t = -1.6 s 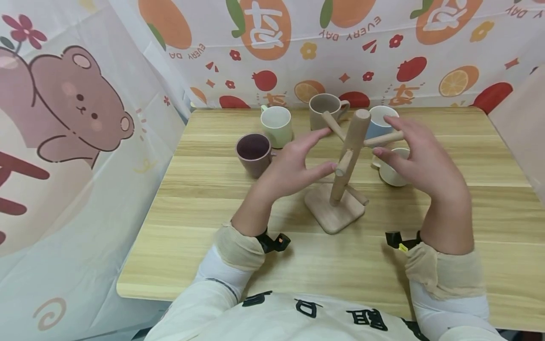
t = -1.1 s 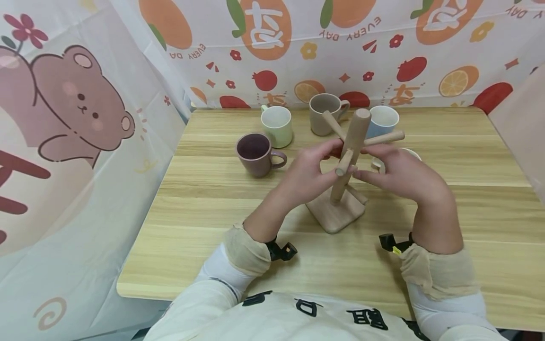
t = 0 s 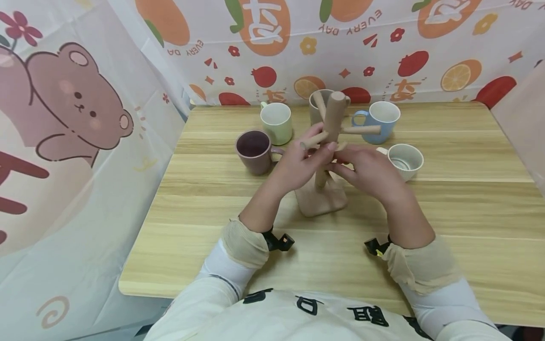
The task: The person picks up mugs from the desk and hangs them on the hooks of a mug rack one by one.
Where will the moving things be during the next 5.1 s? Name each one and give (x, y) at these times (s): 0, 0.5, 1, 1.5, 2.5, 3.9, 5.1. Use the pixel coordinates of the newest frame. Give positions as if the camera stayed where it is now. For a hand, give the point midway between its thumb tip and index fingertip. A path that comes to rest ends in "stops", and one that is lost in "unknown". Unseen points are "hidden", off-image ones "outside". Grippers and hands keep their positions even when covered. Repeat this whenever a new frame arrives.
white ribbed mug: (403, 163) (403, 163) (403, 163) (389, 165) (383, 198) (342, 221) (331, 208)
left hand: (323, 138) (325, 139) (324, 141) (321, 140) (298, 173) (335, 206) (325, 200)
right hand: (317, 165) (339, 150) (370, 146) (369, 156) (367, 165) (327, 202) (315, 197)

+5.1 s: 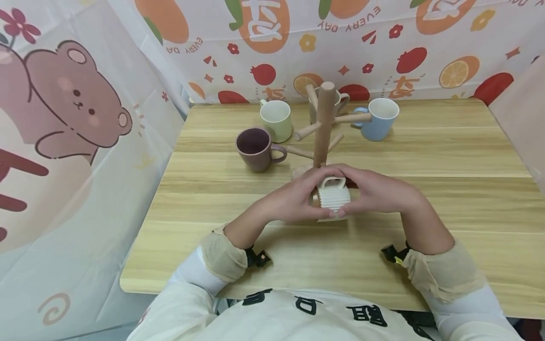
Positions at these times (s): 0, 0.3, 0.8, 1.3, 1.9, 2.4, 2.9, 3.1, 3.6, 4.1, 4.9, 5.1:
white ribbed mug: (335, 197) (332, 192) (329, 185) (330, 186) (331, 188) (331, 187) (330, 187) (331, 187) (332, 189) stops
left hand: (326, 196) (323, 189) (320, 184) (318, 178) (318, 173) (316, 173) (304, 160) (307, 154) (321, 159) stops
right hand: (316, 193) (314, 187) (317, 181) (318, 182) (318, 181) (318, 181) (317, 181) (318, 180) (322, 174) (338, 141) (300, 112) (290, 120)

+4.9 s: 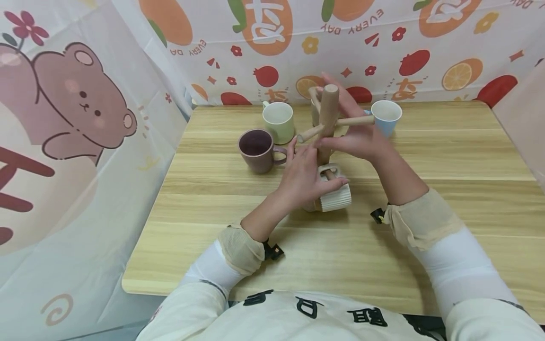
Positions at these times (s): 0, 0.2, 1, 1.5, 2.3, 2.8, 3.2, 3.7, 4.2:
white ribbed mug: (336, 193) (336, 193) (336, 193) (330, 195) (313, 190) (308, 190) stops
left hand: (324, 158) (325, 160) (322, 152) (322, 154) (308, 155) (314, 152) stops
right hand: (303, 115) (293, 122) (296, 125) (301, 122) (300, 106) (301, 110) (311, 106) (311, 114) (305, 119)

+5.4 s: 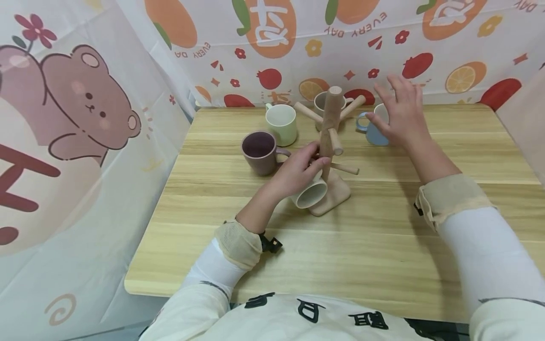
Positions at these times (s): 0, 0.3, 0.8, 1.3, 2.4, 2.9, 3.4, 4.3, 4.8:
light blue mug: (377, 129) (377, 129) (377, 129) (373, 131) (380, 131) (393, 138) (386, 156) (377, 179) (376, 183)
right hand: (357, 98) (353, 106) (351, 111) (354, 119) (371, 112) (384, 121) (378, 133) (355, 162) (350, 167)

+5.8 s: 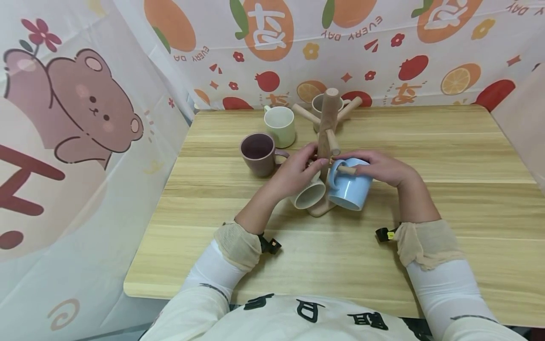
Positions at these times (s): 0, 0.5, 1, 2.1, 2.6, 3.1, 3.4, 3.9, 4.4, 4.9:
right hand: (330, 164) (326, 161) (324, 159) (327, 158) (327, 158) (328, 156) (331, 147) (344, 120) (304, 120) (299, 118)

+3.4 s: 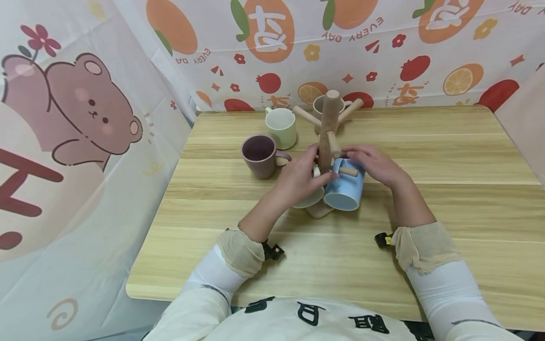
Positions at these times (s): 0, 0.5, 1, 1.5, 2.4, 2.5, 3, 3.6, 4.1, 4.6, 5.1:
white ribbed mug: (311, 197) (311, 197) (311, 197) (311, 197) (311, 197) (307, 193) (289, 174) (292, 166) stops
left hand: (317, 166) (317, 165) (318, 163) (317, 164) (319, 169) (320, 169) (325, 171) (331, 153) (327, 164) stops
right hand: (332, 148) (344, 122) (304, 122) (299, 120) (302, 117) (304, 116) (303, 111) (309, 114) (307, 113) (333, 107) (309, 117)

